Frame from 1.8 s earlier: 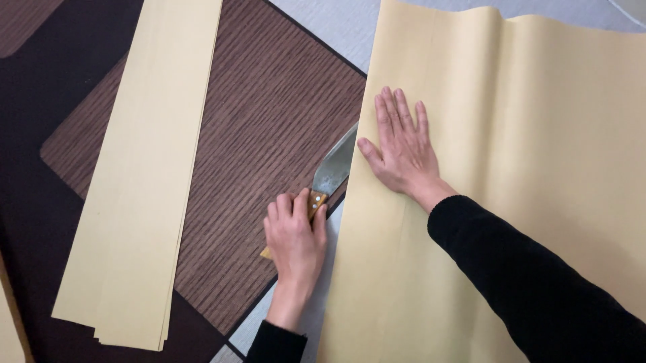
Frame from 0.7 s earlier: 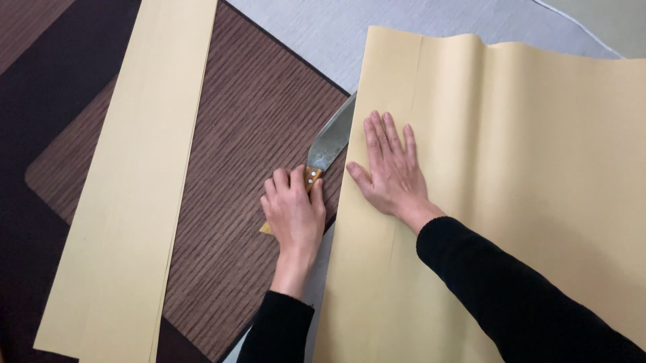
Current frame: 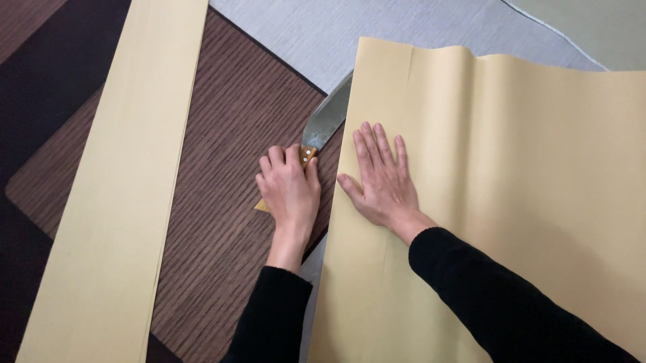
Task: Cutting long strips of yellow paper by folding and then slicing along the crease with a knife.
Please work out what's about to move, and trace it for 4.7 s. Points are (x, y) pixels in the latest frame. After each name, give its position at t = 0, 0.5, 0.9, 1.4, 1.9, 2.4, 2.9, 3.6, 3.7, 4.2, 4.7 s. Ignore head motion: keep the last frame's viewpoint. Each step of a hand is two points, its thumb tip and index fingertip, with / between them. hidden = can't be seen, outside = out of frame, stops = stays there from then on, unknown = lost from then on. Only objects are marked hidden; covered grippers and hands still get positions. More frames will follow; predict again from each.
knife with wooden handle: (313, 140) (316, 122) (320, 112) (308, 125) (266, 290) (265, 329) stops
long yellow paper strip: (357, 232) (357, 232) (357, 232) (357, 232) (357, 232) (357, 232) (337, 251) (268, 288) (244, 286) (108, 303) (127, 239)
left hand: (315, 164)/(299, 150) (317, 148)/(301, 135) (321, 138)/(305, 125) (310, 151)/(292, 140) (278, 315)/(255, 293) outside outside outside outside outside outside
right hand: (339, 177)/(357, 134) (338, 177)/(355, 135) (338, 178)/(354, 137) (345, 182)/(357, 142) (348, 194)/(365, 195) (394, 281)/(388, 250) (387, 348)/(387, 321) (291, 286)/(293, 247) (263, 291)/(266, 247) (171, 349)/(185, 307) (262, 350)/(261, 315)

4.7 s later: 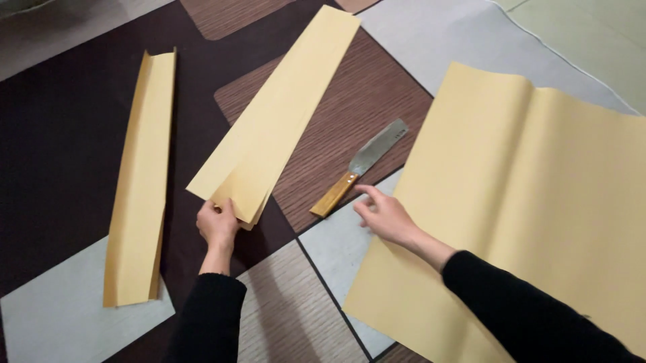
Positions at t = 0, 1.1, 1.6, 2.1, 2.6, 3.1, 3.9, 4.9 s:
long yellow paper strip: (286, 116) (308, 145) stops
large yellow paper sheet: (515, 227) (538, 240) (537, 246) (534, 257) (526, 263) stops
left hand: (226, 200)/(223, 201) (378, 285)/(378, 250) (403, 289)/(412, 257) (401, 288)/(409, 255) (397, 295)/(408, 261) (387, 302)/(400, 270) stops
right hand: (356, 206)/(356, 191) (432, 291)/(439, 255) (421, 249)/(423, 246) (423, 254)/(426, 258) (422, 264)/(432, 268) stops

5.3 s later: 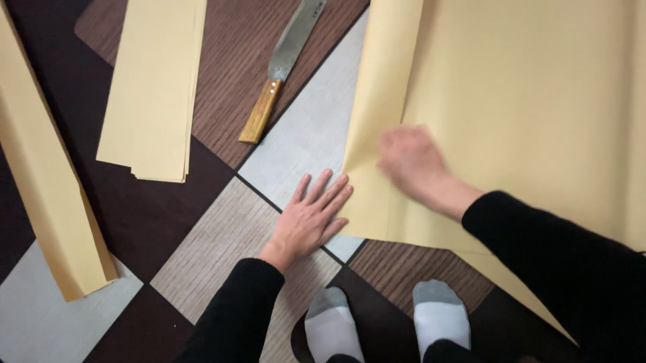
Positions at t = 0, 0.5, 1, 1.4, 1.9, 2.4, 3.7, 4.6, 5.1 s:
large yellow paper sheet: (505, 121) (497, 121) (498, 120) (495, 119) (499, 121) (498, 121) (498, 106) (504, 100) (496, 87)
left hand: (348, 221)/(353, 185) (349, 225)/(354, 190) (348, 226)/(354, 191) (348, 226)/(353, 192) (349, 226)/(354, 191) (345, 189)/(359, 158) (354, 194)/(358, 159) (352, 194)/(358, 159) (351, 191)/(355, 154)
right hand: (379, 166)/(383, 153) (352, 191)/(344, 177) (351, 186)/(342, 165) (357, 154)/(344, 135) (357, 184)/(343, 161) (361, 156)/(348, 129) (363, 145)/(348, 121) (360, 143)/(347, 117) (363, 82)/(355, 49)

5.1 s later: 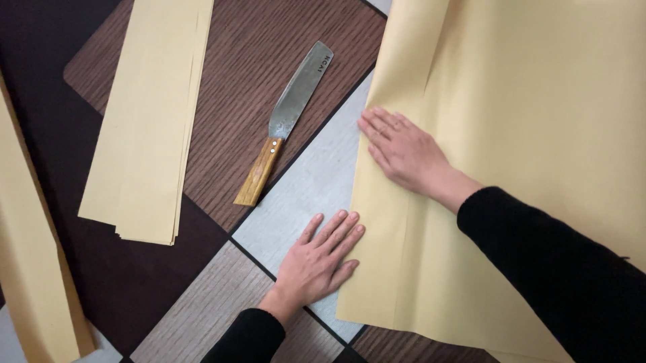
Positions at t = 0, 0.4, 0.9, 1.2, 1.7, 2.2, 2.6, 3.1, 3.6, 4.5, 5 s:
large yellow paper sheet: (507, 166) (508, 165) (528, 159) (527, 149) (528, 136) (530, 127) (529, 117) (530, 108) (533, 102) (544, 91) (553, 79)
left hand: (358, 263)/(362, 223) (356, 263)/(361, 224) (370, 186)/(372, 150) (372, 185)/(377, 144) (376, 194)/(382, 154) (378, 194)/(383, 155) (380, 190)/(382, 151) (381, 187)/(383, 148) (383, 185)/(385, 146) (390, 189)/(391, 149) (390, 187)/(393, 149)
right hand: (370, 150)/(362, 117) (367, 127)/(364, 97) (369, 131)/(363, 103) (374, 140)/(368, 109) (387, 121)/(378, 95) (385, 93)/(383, 61) (375, 115)/(385, 76) (382, 62)/(396, 28) (378, 34)/outside (383, 9)/outside outside

